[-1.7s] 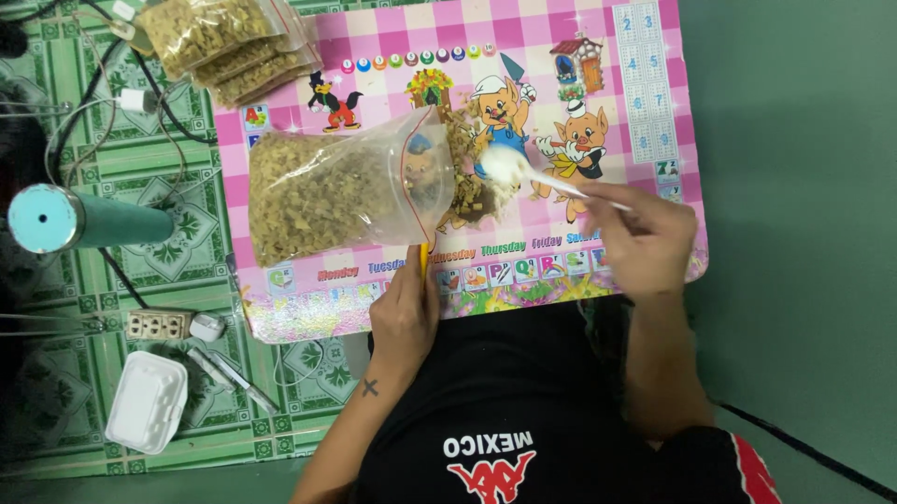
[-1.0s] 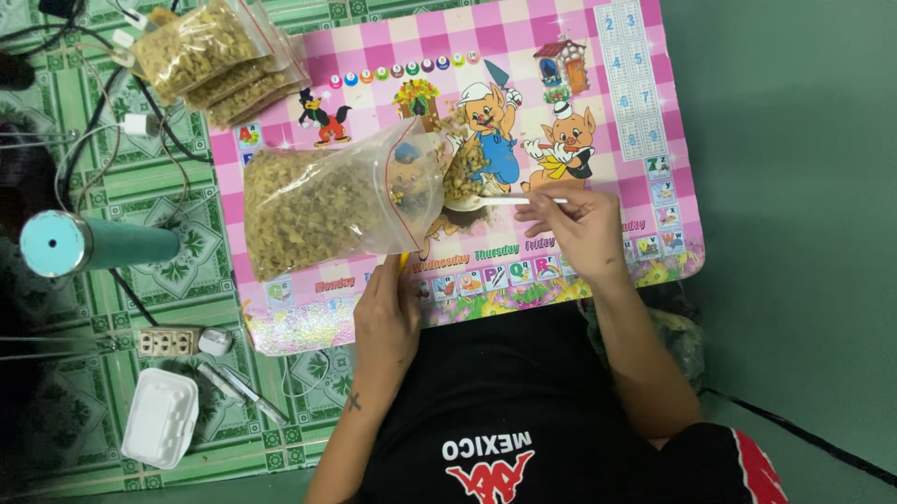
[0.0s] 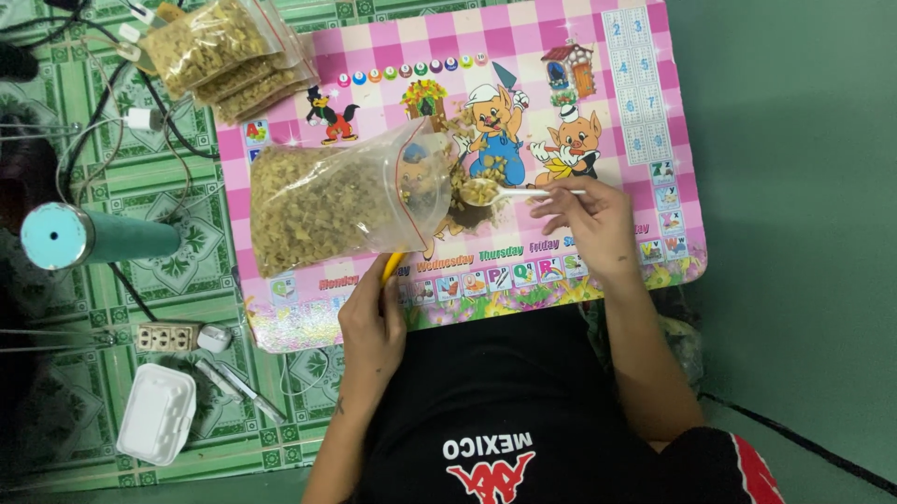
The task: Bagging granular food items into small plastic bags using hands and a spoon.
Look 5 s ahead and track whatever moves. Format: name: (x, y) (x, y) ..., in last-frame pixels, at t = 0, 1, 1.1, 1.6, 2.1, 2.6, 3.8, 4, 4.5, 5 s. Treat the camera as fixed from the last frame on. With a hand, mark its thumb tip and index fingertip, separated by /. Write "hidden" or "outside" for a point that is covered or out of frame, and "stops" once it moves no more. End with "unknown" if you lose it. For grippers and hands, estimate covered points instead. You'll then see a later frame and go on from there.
white plastic spoon: (514, 192) (528, 190) (514, 195) (502, 199) (537, 177) (528, 177) (511, 186) (434, 198) (475, 188) (504, 147)
yellow-handled knife: (401, 249) (424, 250) (428, 251) (458, 239) (431, 246) (418, 251) (459, 248) (476, 243) (555, 196) (556, 213)
left hand: (387, 281)/(389, 256) (430, 307)/(421, 276) (436, 306)/(427, 276) (454, 299)/(453, 266) (433, 301)/(427, 268) (420, 306)/(412, 277) (452, 306)/(452, 276) (471, 296)/(470, 265) (533, 268)/(538, 254) (560, 280)/(559, 234)
right hand: (556, 189)/(545, 187) (552, 228)/(545, 221) (540, 232)/(533, 226) (532, 223)/(522, 212) (575, 200)/(569, 189) (559, 216)/(550, 210) (554, 216)/(542, 203) (486, 220)/(463, 216) (526, 215)/(507, 206) (562, 167)/(547, 162)

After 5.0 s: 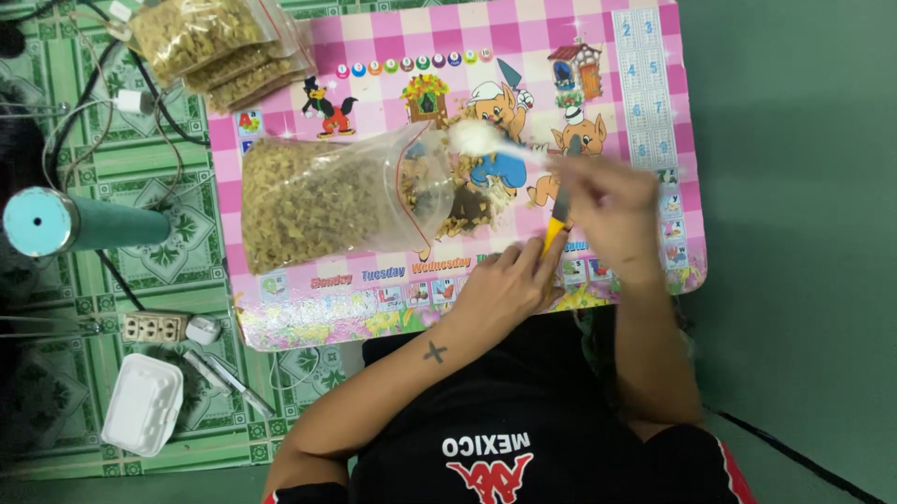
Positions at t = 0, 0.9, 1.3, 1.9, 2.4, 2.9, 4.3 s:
white plastic spoon: (507, 147) (549, 50) stops
yellow-handled knife: (558, 217) (583, 179) stops
left hand: (558, 285)/(560, 239) (512, 304)/(515, 279) (420, 229)/(396, 218) (349, 230)/(357, 202) (354, 230)/(360, 206) (348, 226)/(360, 208) (364, 232)/(380, 212)
right hand: (567, 170)/(551, 164) (569, 92)/(580, 48) (472, 246)/(461, 120) (427, 233)/(441, 159) (447, 205)/(438, 144) (474, 184)/(501, 107) (500, 217)/(548, 148)

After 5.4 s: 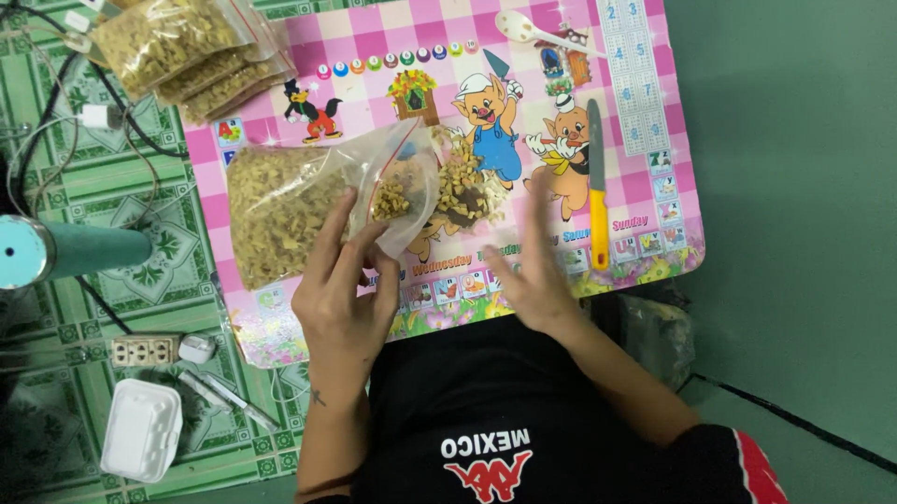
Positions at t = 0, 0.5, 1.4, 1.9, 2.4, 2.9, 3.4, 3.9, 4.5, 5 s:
open clear zip bag of granules: (329, 200) (330, 199) (347, 205) (343, 204) (282, 197) (297, 193) (274, 189) (268, 186) (370, 205) (389, 207)
white plastic spoon: (538, 35) (538, 35) (538, 35) (538, 35) (538, 35) (538, 35) (538, 35) (538, 35) (538, 38) (565, 138)
left hand: (368, 246)/(384, 226) (363, 249)/(380, 228) (401, 257)/(399, 191) (387, 251)/(377, 179) (247, 253)/(190, 162) (241, 229)/(157, 136) (227, 251)/(131, 165) (216, 264)/(126, 170) (345, 259)/(316, 188) (490, 270)/(491, 225)
right hand: (483, 248)/(528, 175) (450, 241)/(471, 131) (470, 217)/(464, 216) (472, 204)/(459, 193) (335, 201)/(309, 200) (323, 152)/(292, 169) (419, 171)/(417, 142) (439, 175)/(437, 149) (558, 56)/(557, 33) (600, 149)/(590, 129)

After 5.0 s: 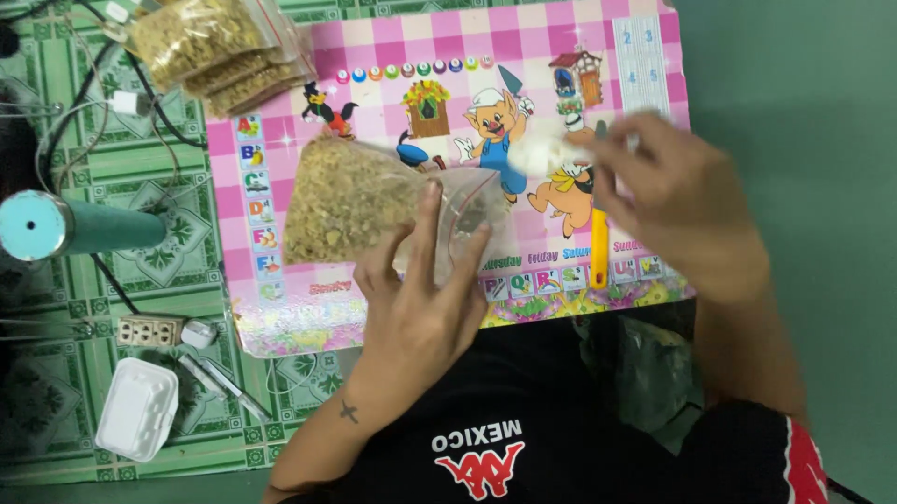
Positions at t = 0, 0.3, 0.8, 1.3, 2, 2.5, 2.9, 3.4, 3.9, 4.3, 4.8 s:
open clear zip bag of granules: (385, 204) (389, 205) (390, 204) (393, 202) (399, 191) (381, 190) (343, 191) (334, 184) (351, 187) (363, 192) (363, 195)
white plastic spoon: (563, 151) (527, 220) (524, 220) (527, 211) (540, 83) stops
left hand: (480, 274)/(482, 229) (516, 279)/(519, 224) (499, 265)/(483, 213) (481, 237)/(473, 256) (387, 225)/(383, 160) (340, 216)/(338, 152) (278, 206)/(263, 140) (249, 205)/(254, 142) (285, 206)/(287, 142) (300, 210)/(305, 155) (318, 214)/(316, 158)
right hand: (597, 165)/(588, 144) (560, 228)/(548, 212) (556, 226)/(539, 208) (556, 216)/(543, 198) (548, 227)/(537, 212) (514, 216)/(501, 208) (481, 192)/(485, 151) (469, 211)/(469, 199) (441, 230)/(441, 164) (445, 202)/(440, 205) (467, 212)/(473, 212)

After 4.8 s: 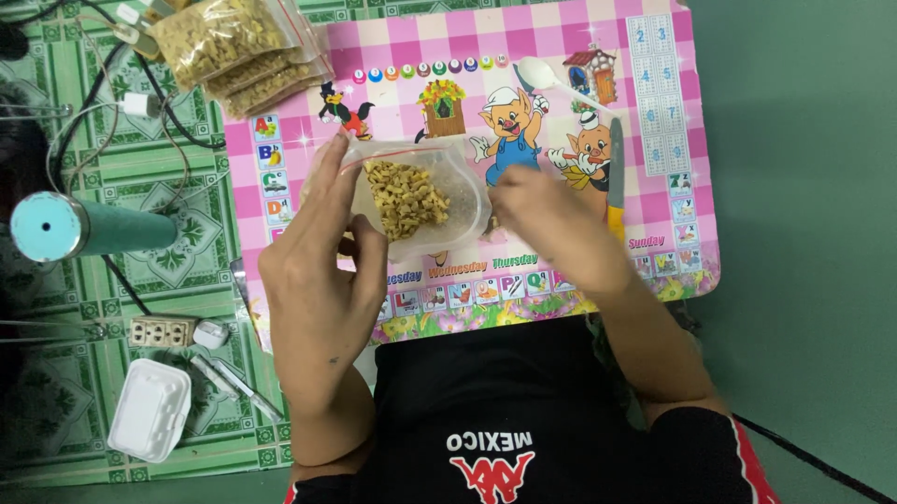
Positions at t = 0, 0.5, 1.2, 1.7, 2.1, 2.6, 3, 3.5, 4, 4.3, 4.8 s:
open clear zip bag of granules: (401, 197) (382, 190) (337, 171) (333, 178) (359, 177) (395, 183) (360, 177) (358, 172) (370, 173) stops
left hand: (355, 216)/(357, 162) (346, 214)/(337, 143) (241, 192)/(223, 121) (244, 196)/(234, 131) (288, 192)/(272, 128) (344, 196)/(335, 136) (305, 191)/(286, 126) (289, 189)/(276, 127) (307, 188)/(294, 126) (298, 196)/(287, 139) (300, 204)/(287, 144)
right hand: (490, 213)/(495, 214) (450, 208)/(399, 191) (476, 145)/(478, 131) (479, 217)/(439, 191) (496, 214)/(467, 207) (482, 159)/(476, 144) (406, 181)/(404, 174) (433, 136)/(428, 130) (441, 190)/(414, 173) (443, 213)/(446, 212) (483, 228)/(458, 227)

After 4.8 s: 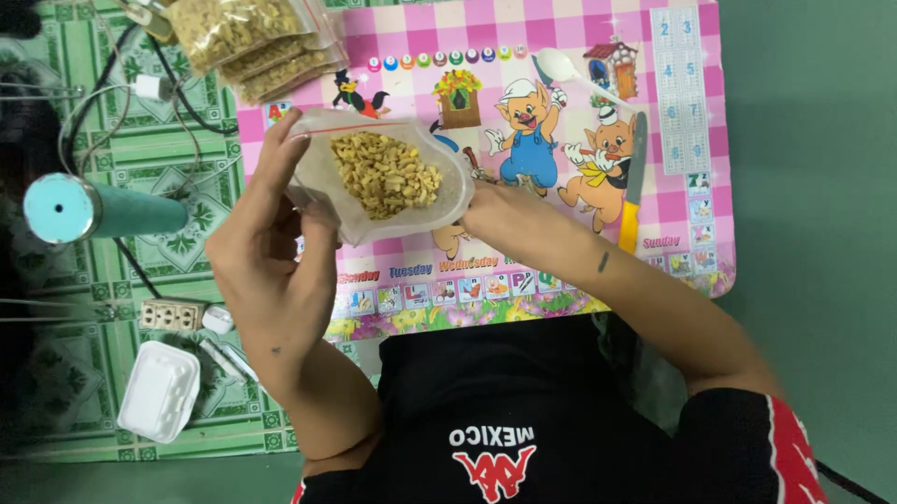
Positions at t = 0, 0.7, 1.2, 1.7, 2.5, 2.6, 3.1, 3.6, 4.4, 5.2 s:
open clear zip bag of granules: (381, 174) (375, 182) (388, 183) (397, 182) (384, 198) (382, 197) (363, 199) (364, 201) (407, 194) (417, 196)
left hand: (313, 200)/(300, 138) (329, 204)/(325, 137) (324, 202)/(319, 142) (334, 200)/(330, 139) (333, 220)/(328, 148) (335, 220)/(333, 148) (341, 224)/(341, 152) (348, 224)/(349, 153) (351, 217)/(353, 152) (376, 215)/(382, 151)
right hand: (493, 224)/(468, 223) (448, 198)/(424, 201) (490, 161)/(483, 162) (485, 216)/(485, 204) (512, 200)/(498, 198) (520, 181)/(506, 177) (418, 215)/(414, 210) (410, 215)/(405, 218) (501, 198)/(482, 194) (551, 208)/(551, 204)

